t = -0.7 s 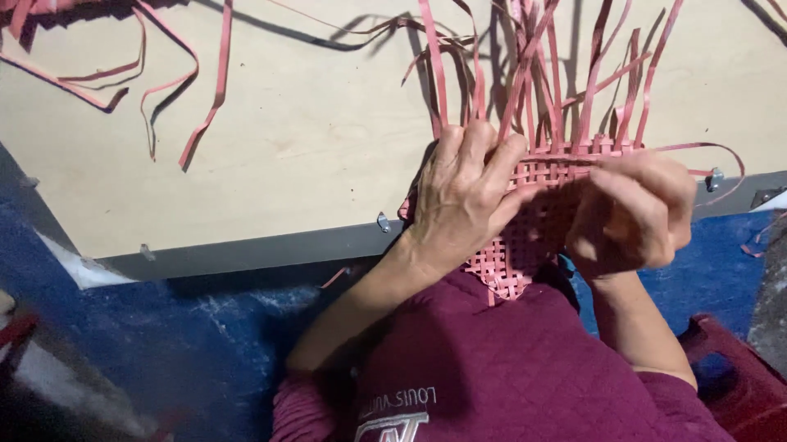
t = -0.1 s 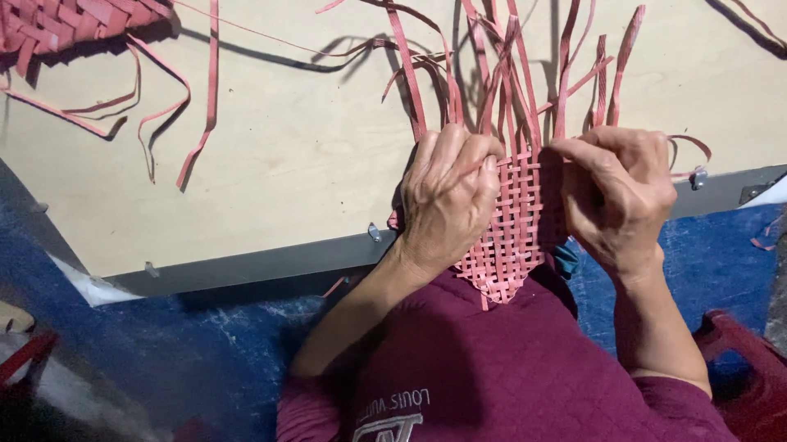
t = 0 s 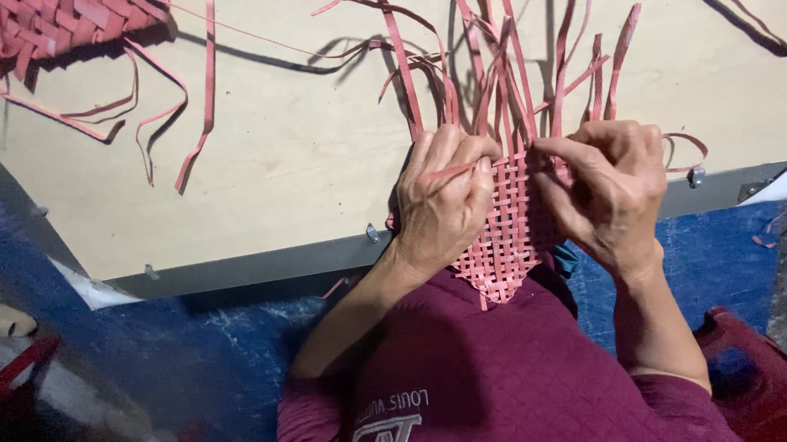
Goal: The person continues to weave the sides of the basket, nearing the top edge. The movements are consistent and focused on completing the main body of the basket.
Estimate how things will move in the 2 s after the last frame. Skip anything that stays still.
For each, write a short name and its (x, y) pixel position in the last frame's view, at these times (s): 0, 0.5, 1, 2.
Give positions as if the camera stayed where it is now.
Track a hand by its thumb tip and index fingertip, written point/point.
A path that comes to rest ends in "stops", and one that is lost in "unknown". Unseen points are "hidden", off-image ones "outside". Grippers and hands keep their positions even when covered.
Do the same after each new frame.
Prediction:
small pink woven basket piece with loose strands: (510, 219) (509, 220) (503, 221) (491, 228)
long pink weaving strip: (516, 156) (511, 162) (493, 156) (552, 159)
left hand: (480, 156)/(492, 160) (472, 158)/(490, 144) (469, 162)/(486, 157) (479, 159)/(489, 135)
right hand: (538, 171)/(546, 135) (518, 178)/(549, 143) (506, 160)/(504, 147) (515, 176)/(511, 188)

